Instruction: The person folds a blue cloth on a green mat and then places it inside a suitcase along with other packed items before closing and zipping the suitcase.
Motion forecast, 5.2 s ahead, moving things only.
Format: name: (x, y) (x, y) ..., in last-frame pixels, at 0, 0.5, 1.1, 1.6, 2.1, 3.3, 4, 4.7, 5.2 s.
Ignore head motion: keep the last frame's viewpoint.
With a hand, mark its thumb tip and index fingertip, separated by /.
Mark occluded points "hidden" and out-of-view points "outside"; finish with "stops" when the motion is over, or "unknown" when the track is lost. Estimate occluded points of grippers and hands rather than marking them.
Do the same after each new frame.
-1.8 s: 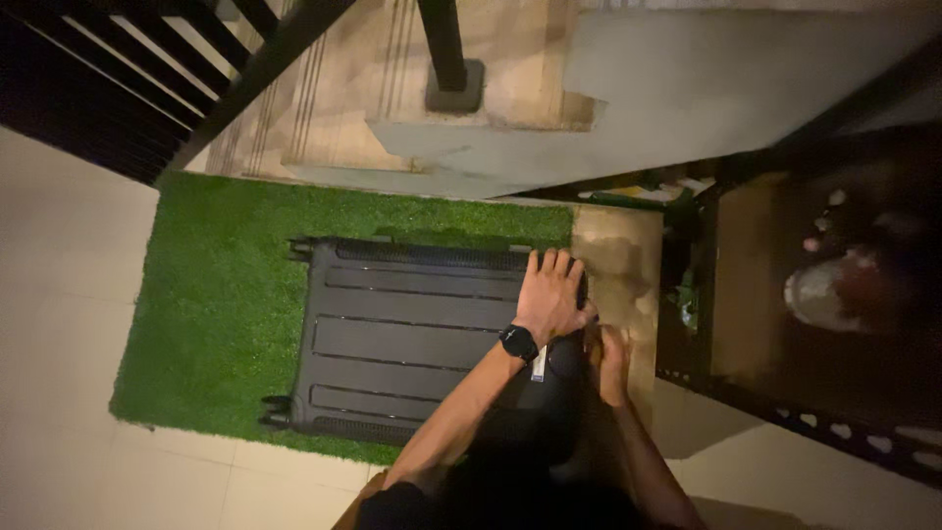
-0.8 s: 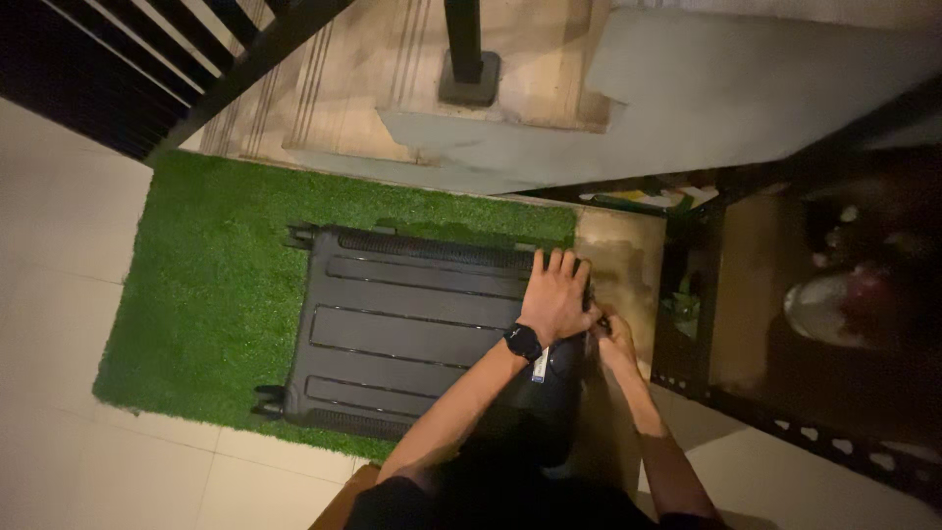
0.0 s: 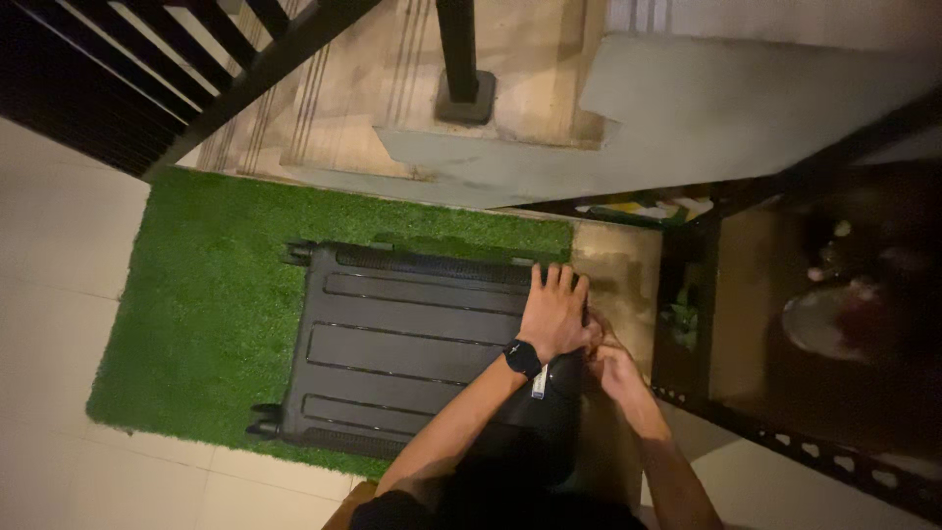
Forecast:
left hand: (598, 327)/(582, 279) (596, 335)/(581, 286) (594, 333)/(580, 286) (598, 331)/(580, 283) (598, 336)/(578, 284) (579, 286)/(571, 278) (578, 280)/(561, 285) (531, 264)/(518, 273) (537, 269)/(529, 276)
right hand: (595, 353)/(589, 311) (603, 325)/(588, 306) (590, 315)/(585, 303) (597, 321)/(602, 314) (590, 350)/(586, 336) (583, 346)/(581, 342) (594, 329)/(593, 326) (543, 282)/(548, 277) (561, 274)/(555, 265)

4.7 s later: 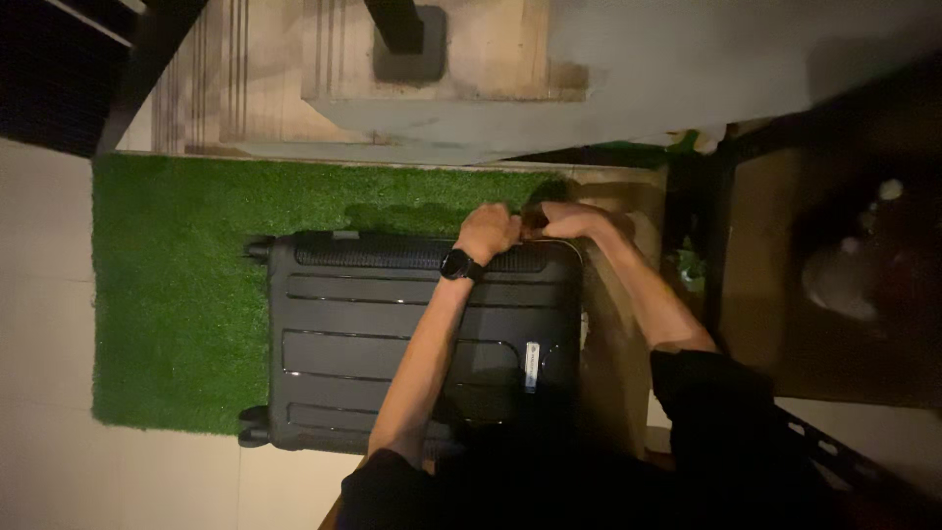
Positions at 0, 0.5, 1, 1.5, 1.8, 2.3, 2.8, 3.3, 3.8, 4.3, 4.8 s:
black hard-shell suitcase: (425, 343) (425, 343) (425, 343) (425, 343) (425, 343) (425, 343) (425, 343) (422, 357) (428, 357) (415, 349) (474, 353)
left hand: (517, 219)/(504, 229) (523, 226)/(516, 232) (531, 223)/(511, 232) (547, 240)/(534, 238) (584, 255)/(564, 248) (573, 271)/(557, 264) (487, 302)/(480, 277) (265, 364)/(258, 360) (269, 365)/(271, 351) (244, 353)/(273, 342) (348, 344)/(391, 329)
right hand: (532, 238)/(538, 230) (552, 226)/(545, 216) (590, 246)/(582, 241) (572, 255)/(569, 245) (578, 267)/(565, 252) (584, 315)/(582, 302) (574, 364)/(572, 347) (557, 401)/(547, 390) (556, 392)/(540, 379) (572, 390)/(567, 383) (492, 498)/outside

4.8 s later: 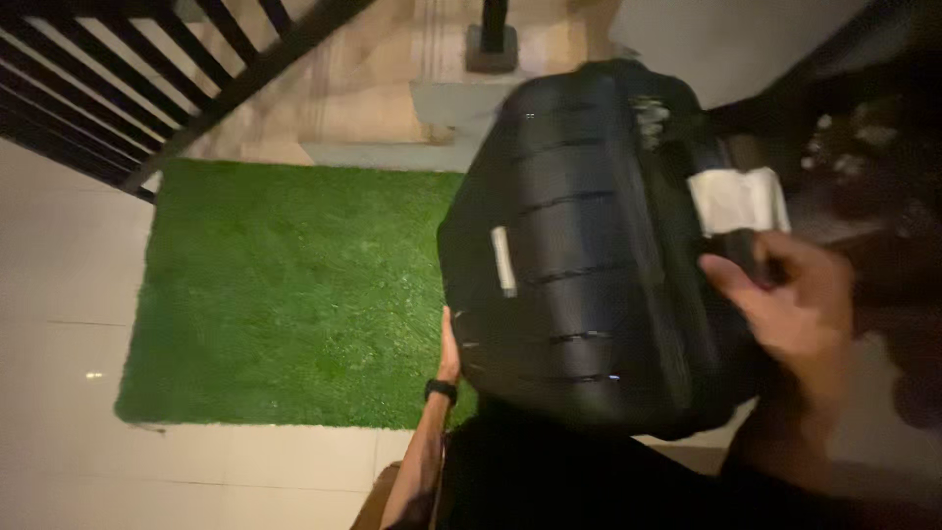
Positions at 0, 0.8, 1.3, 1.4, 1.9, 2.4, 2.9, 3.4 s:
black hard-shell suitcase: (596, 262) (613, 214) (660, 221) (660, 221) (640, 195) (630, 173) (629, 149) (627, 142)
left hand: (442, 307)/(470, 302) (555, 328)/(570, 327) (437, 284)/(445, 276) (427, 267)/(429, 256) (467, 243)/(476, 225) (466, 246)/(487, 233) (476, 225)/(499, 216) (500, 262)/(488, 250)
right hand: (712, 262)/(751, 288) (694, 157)/(720, 123) (767, 231)/(813, 162) (844, 246)/(922, 215) (625, 316)/(680, 291) (633, 295)/(689, 261) (635, 268)/(701, 233) (654, 309)/(703, 267)

